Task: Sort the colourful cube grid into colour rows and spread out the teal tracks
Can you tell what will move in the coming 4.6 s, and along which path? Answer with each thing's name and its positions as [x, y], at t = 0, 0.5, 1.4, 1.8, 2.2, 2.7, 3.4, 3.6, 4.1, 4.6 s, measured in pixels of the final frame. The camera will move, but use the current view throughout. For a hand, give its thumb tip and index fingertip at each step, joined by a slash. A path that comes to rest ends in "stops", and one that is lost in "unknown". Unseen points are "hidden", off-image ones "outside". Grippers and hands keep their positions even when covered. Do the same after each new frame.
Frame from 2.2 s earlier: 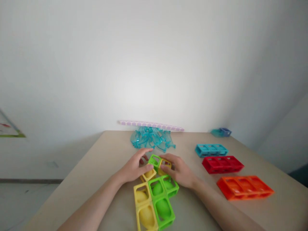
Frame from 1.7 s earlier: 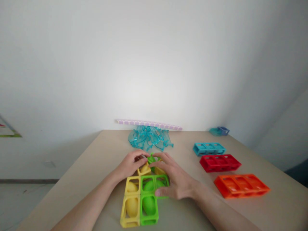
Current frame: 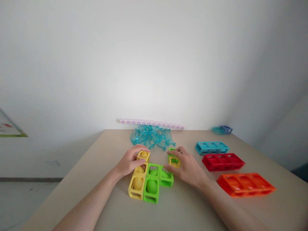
yellow cube: [137, 187] [132, 187] [139, 194] [140, 198] [142, 199] [146, 199] [155, 205] stops
yellow cube: [140, 171] [141, 172] [141, 177] [140, 178] [142, 179] [145, 179] [151, 183] stops
yellow cube: [143, 157] [144, 156] [141, 163] [141, 163] [142, 162] [145, 164] [148, 168] [147, 169] [149, 170] [149, 167]
yellow cube: [174, 162] [168, 170] [165, 162] [164, 161] [166, 155] [134, 145] [142, 153] [143, 154] stops
green cube: [172, 153] [157, 163] [153, 161] [152, 161] [153, 162] [152, 164] [157, 166] stops
green three-cube block: [156, 179] [154, 187] [158, 182] [159, 184] [160, 184] [163, 194] [170, 198] [171, 198] [171, 195] [170, 194]
left hand: [146, 160]/[150, 153] [146, 159]/[150, 152] [150, 171]/[154, 162] [151, 168]/[155, 162] [152, 165]/[154, 155] [134, 141]/[136, 139] [142, 147]/[145, 148] [144, 147]/[147, 149] [144, 152]/[148, 150] [147, 154]/[148, 151]
right hand: [166, 165]/[167, 154] [165, 177]/[157, 157] [163, 168]/[162, 156] [163, 168]/[161, 159] [167, 159]/[167, 154] [141, 166]/[144, 152] [150, 173]/[147, 148] [153, 167]/[146, 148] [163, 162]/[151, 150] [160, 162]/[150, 153]

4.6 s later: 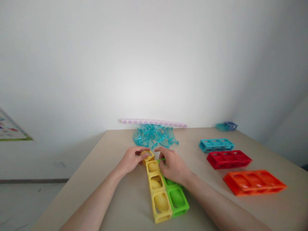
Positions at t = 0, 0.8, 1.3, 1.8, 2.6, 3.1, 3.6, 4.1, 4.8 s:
yellow cube: [162, 206] [161, 206] [160, 205] [166, 199] [161, 188] [158, 187] [159, 180] [158, 174] [154, 179]
yellow cube: [156, 184] [157, 183] [155, 182] [162, 178] [160, 171] [158, 171] [151, 163] [145, 158] [146, 161]
yellow cube: [153, 167] [153, 168] [153, 167] [142, 172] [146, 186] [144, 186] [142, 181] [142, 176] [138, 179]
yellow cube: [148, 156] [151, 156] [150, 157] [146, 159] [148, 169] [145, 169] [139, 165] [136, 163] [137, 162]
green cube: [162, 164] [162, 164] [161, 167] [166, 164] [167, 159] [168, 160] [169, 161] [170, 162] [177, 155]
green three-cube block: [175, 194] [175, 195] [175, 198] [183, 193] [177, 186] [175, 185] [175, 182] [173, 183] [183, 166]
left hand: [150, 154]/[151, 151] [153, 163]/[153, 152] [147, 163]/[153, 152] [140, 163]/[148, 154] [152, 177]/[157, 168] [151, 177]/[154, 168] [145, 170]/[147, 163] [142, 166]/[141, 160] [139, 169]/[146, 160]
right hand: [163, 162]/[154, 152] [165, 163]/[155, 153] [155, 177]/[149, 150] [161, 172]/[156, 148] [162, 164]/[157, 144] [158, 160]/[158, 164] [162, 159]/[159, 162] [160, 167]/[161, 162] [163, 178]/[153, 173]

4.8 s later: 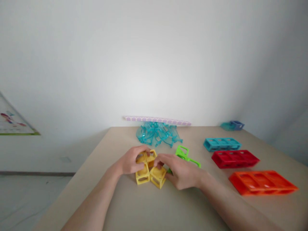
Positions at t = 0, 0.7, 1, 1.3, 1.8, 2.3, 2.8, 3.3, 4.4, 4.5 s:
yellow cube: [158, 176] [154, 180] [151, 173] [146, 177] [145, 187] [146, 185] [160, 159] [177, 145] [216, 133] [216, 133]
yellow cube: [151, 158] [155, 163] [150, 158] [148, 161] [151, 170] [149, 168] [161, 144] [175, 131] [217, 124] [217, 125]
yellow cube: [142, 175] [140, 180] [137, 176] [132, 177] [131, 181] [132, 181] [149, 153] [163, 146] [207, 132] [207, 133]
yellow cube: [141, 159] [144, 164] [140, 159] [136, 162] [139, 166] [138, 165] [149, 140] [161, 133] [209, 125] [209, 124]
green cube: [182, 153] hidden hidden hidden hidden hidden [167, 159] stops
green three-cube block: [189, 164] [171, 166] [169, 171] [165, 177] [165, 179] [167, 177] [163, 179] stops
left hand: [143, 166]/[150, 157] [153, 175]/[157, 164] [147, 165]/[152, 159] [144, 153]/[146, 152] [152, 167]/[151, 168] [152, 163]/[150, 166] [143, 141]/[144, 141] [145, 146]/[151, 137] [151, 150]/[156, 148] [151, 151]/[157, 148]
right hand: [168, 175]/[157, 170] [166, 175]/[162, 151] [164, 184]/[162, 160] [159, 188]/[155, 159] [155, 181]/[159, 168] [157, 178]/[163, 167] [152, 172]/[154, 146] [171, 138]/[173, 131] [217, 127]/[208, 121] [217, 126]/[208, 120]

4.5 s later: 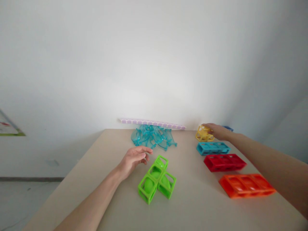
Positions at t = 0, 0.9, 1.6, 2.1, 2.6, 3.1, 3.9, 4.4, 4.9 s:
green cube: [162, 162] [151, 158] [147, 151] [148, 152] [157, 157] [163, 155] [164, 161] [162, 157] [153, 142]
green three-cube block: [157, 182] [154, 177] [153, 167] [151, 173] [150, 185] [139, 150] [152, 167] [152, 167] [145, 150]
left hand: [146, 155]/[151, 152] [151, 164]/[151, 150] [149, 156]/[148, 147] [153, 168]/[147, 138] [156, 176]/[158, 152] [136, 140]/[139, 143] [151, 158]/[155, 157] [150, 157]/[153, 155] [145, 147]/[138, 139]
right hand: [210, 131]/[201, 125] [160, 158]/[160, 161] [161, 169]/[155, 156] [163, 160]/[160, 152] [157, 161]/[157, 153] [166, 160]/[166, 146] [168, 156]/[163, 146] [167, 157]/[160, 157] [164, 150]/[160, 142]

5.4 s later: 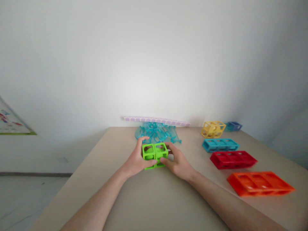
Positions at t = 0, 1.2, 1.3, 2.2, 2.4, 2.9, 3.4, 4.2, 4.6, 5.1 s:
green cube: [161, 150] [163, 153] [162, 152] [166, 144] [167, 145] [166, 148] [167, 152] [165, 152] [163, 145] [165, 145]
left hand: [156, 161]/[149, 139] [152, 150]/[154, 154] [151, 148]/[154, 148] [148, 145]/[150, 148] [145, 146]/[151, 146] [144, 147]/[152, 145] [155, 157]/[155, 144] [158, 164]/[155, 143] [152, 150]/[148, 137] [155, 154]/[154, 144]
right hand: [161, 159]/[161, 146] [162, 165]/[157, 145] [161, 162]/[160, 141] [169, 150]/[165, 144] [171, 153]/[164, 144] [170, 157]/[162, 146] [163, 157]/[164, 143] [161, 160]/[164, 147] [162, 154]/[163, 145] [162, 153]/[161, 146]

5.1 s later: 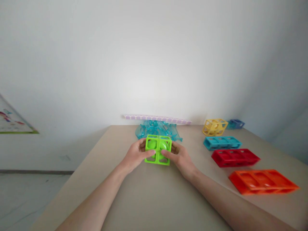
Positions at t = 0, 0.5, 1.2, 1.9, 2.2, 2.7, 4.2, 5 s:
green cube: [165, 143] [165, 143] [163, 147] [166, 153] [192, 123] [196, 124] [200, 126] [200, 123]
green three-cube block: [156, 152] [156, 153] [154, 154] [156, 156] [183, 130] [189, 129] [194, 130] [193, 126]
left hand: [156, 152]/[154, 142] [156, 153]/[155, 143] [157, 158]/[153, 142] [160, 166]/[156, 140] [161, 167]/[159, 142] [160, 167]/[161, 146] [159, 165]/[162, 150] [158, 163]/[161, 149]
right hand: [162, 151]/[162, 144] [162, 152]/[162, 144] [160, 160]/[162, 145] [161, 161]/[159, 144] [188, 126]/[186, 118] [200, 128]/[191, 120] [199, 127]/[190, 125] unknown

